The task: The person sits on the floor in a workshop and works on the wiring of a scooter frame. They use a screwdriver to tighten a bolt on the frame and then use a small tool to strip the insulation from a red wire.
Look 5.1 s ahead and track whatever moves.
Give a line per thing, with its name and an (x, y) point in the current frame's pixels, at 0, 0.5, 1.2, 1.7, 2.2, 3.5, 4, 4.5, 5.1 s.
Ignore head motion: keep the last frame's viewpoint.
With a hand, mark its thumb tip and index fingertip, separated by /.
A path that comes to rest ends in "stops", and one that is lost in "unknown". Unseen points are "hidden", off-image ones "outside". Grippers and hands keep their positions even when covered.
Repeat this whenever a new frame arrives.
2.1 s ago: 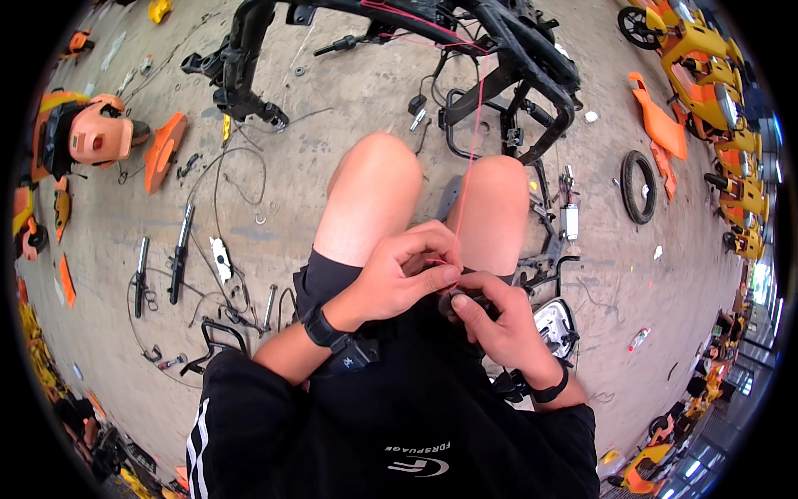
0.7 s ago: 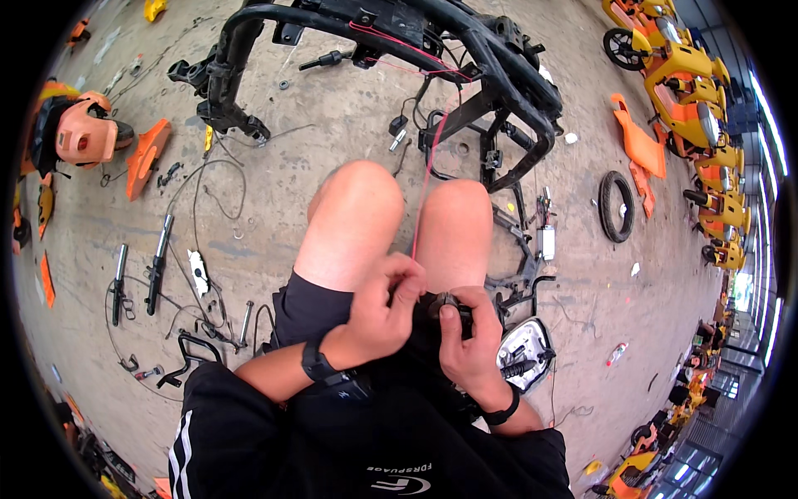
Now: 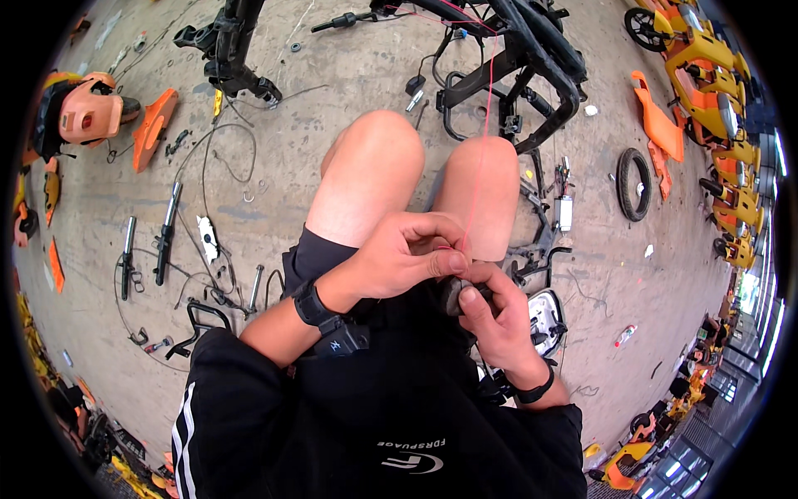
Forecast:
thin red wire: (483, 147) (481, 147) (479, 144) (477, 140) (458, 132) (445, 125) (442, 125) stops
metal cutting pliers: (456, 296) (455, 300) (450, 300) (453, 296) (461, 280) (453, 247) stops
left hand: (463, 263)/(456, 265) (461, 268)/(452, 268) (458, 272)/(449, 266) (456, 267)/(453, 257) (452, 255)/(450, 244) (429, 227)/(422, 215) stops
right hand: (462, 289)/(454, 282) (459, 294)/(450, 286) (457, 291)/(445, 288) (464, 284)/(447, 286) (467, 276)/(458, 269) (459, 262)/(466, 218) (459, 263)/(472, 216) (460, 264)/(474, 213) (459, 263)/(478, 212)

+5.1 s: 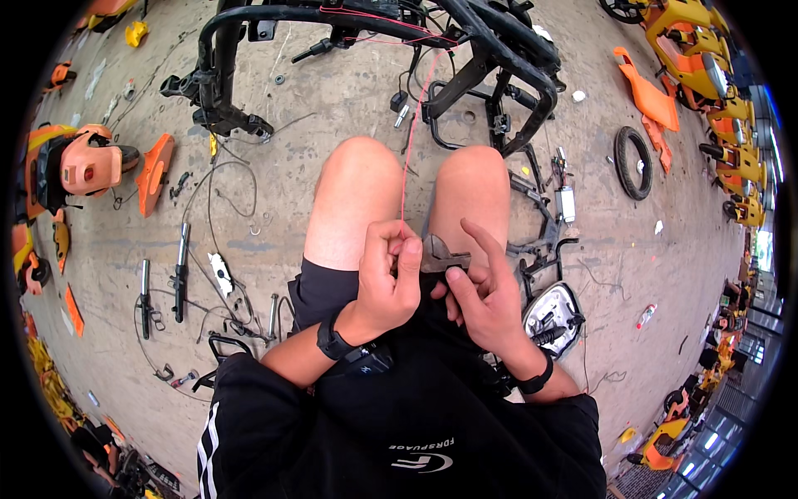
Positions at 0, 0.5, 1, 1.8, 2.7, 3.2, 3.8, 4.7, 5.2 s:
thin red wire: (411, 145) (419, 158) (429, 160) (430, 158) (429, 159) (430, 157) (428, 154) (429, 154) (411, 162)
metal cutting pliers: (441, 258) (457, 288) (442, 299) (439, 299) (431, 289) (432, 281) (432, 279) (429, 280) (425, 288)
left hand: (416, 243)/(410, 235) (414, 259)/(412, 261) (415, 266)/(410, 261) (417, 268)/(413, 259) (414, 268)/(412, 261) (414, 268)/(414, 262) (413, 267)/(413, 258) (411, 267)/(412, 259) (411, 258)/(409, 252)
right hand: (452, 274)/(466, 222) (467, 297)/(465, 247) (453, 300)/(436, 264) (451, 297)/(429, 271) (448, 288)/(427, 268) (446, 285)/(431, 255) (441, 285)/(432, 249) (437, 285)/(427, 252) (435, 292)/(424, 272)

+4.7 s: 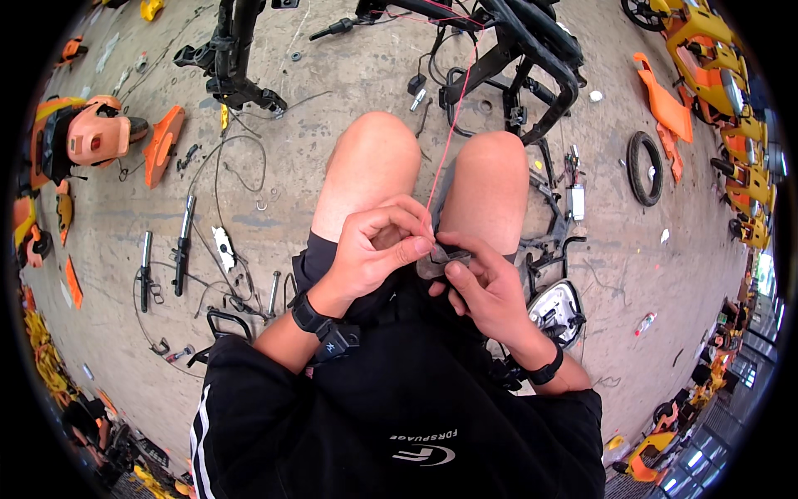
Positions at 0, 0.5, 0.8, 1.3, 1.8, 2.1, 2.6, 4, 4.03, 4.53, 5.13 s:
thin red wire: (450, 133) (432, 139) (449, 140) (437, 142) (444, 137) (444, 136) (449, 135) (426, 114) (438, 116) (446, 112) (450, 117)
metal cutting pliers: (440, 263) (436, 270) (437, 272) (438, 277) (433, 275) (430, 276) (433, 275) (436, 242) (436, 243) (440, 232) (444, 232)
left hand: (424, 247)/(426, 240) (425, 237)/(423, 232) (431, 243)/(429, 234) (428, 238)/(428, 232) (426, 238)/(428, 231) (426, 239)/(427, 231) (426, 245)/(428, 234) (425, 228)/(427, 210) (426, 228)/(427, 210) (439, 235)/(436, 208) (441, 238)/(442, 208)
right hand: (449, 268)/(440, 235) (446, 276)/(436, 254) (446, 275)/(436, 256) (449, 263)/(435, 249) (442, 269)/(434, 232) (440, 269)/(424, 254) (454, 262)/(429, 267) (453, 241)/(436, 233) (453, 241)/(436, 233) (461, 237)/(440, 229) (460, 239)/(442, 226)

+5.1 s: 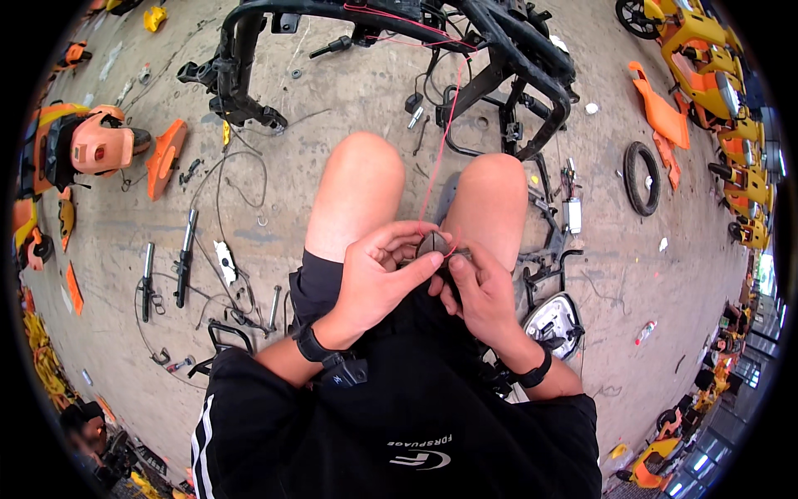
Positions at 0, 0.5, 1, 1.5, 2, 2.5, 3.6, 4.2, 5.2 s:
thin red wire: (443, 140) (452, 139) (443, 143) (460, 150) (450, 150) (449, 148) (458, 125) (463, 129) (471, 112)
metal cutting pliers: (438, 251) (440, 256) (444, 255) (451, 257) (445, 257) (444, 255) (453, 248) (458, 251) (460, 252)
left hand: (434, 256)/(435, 228) (444, 269)/(445, 234) (450, 269)/(455, 240) (454, 275)/(458, 246) (449, 271)/(452, 246) (448, 269)/(451, 244) (451, 264)/(453, 241) (457, 263)/(459, 242) (458, 265)/(457, 241)
right hand: (453, 257)/(436, 244) (459, 263)/(458, 225) (463, 267)/(461, 227) (464, 272)/(466, 227) (460, 278)/(469, 223) (457, 278)/(475, 220) (463, 266)/(479, 218) (469, 265)/(483, 220) (469, 269)/(486, 218)

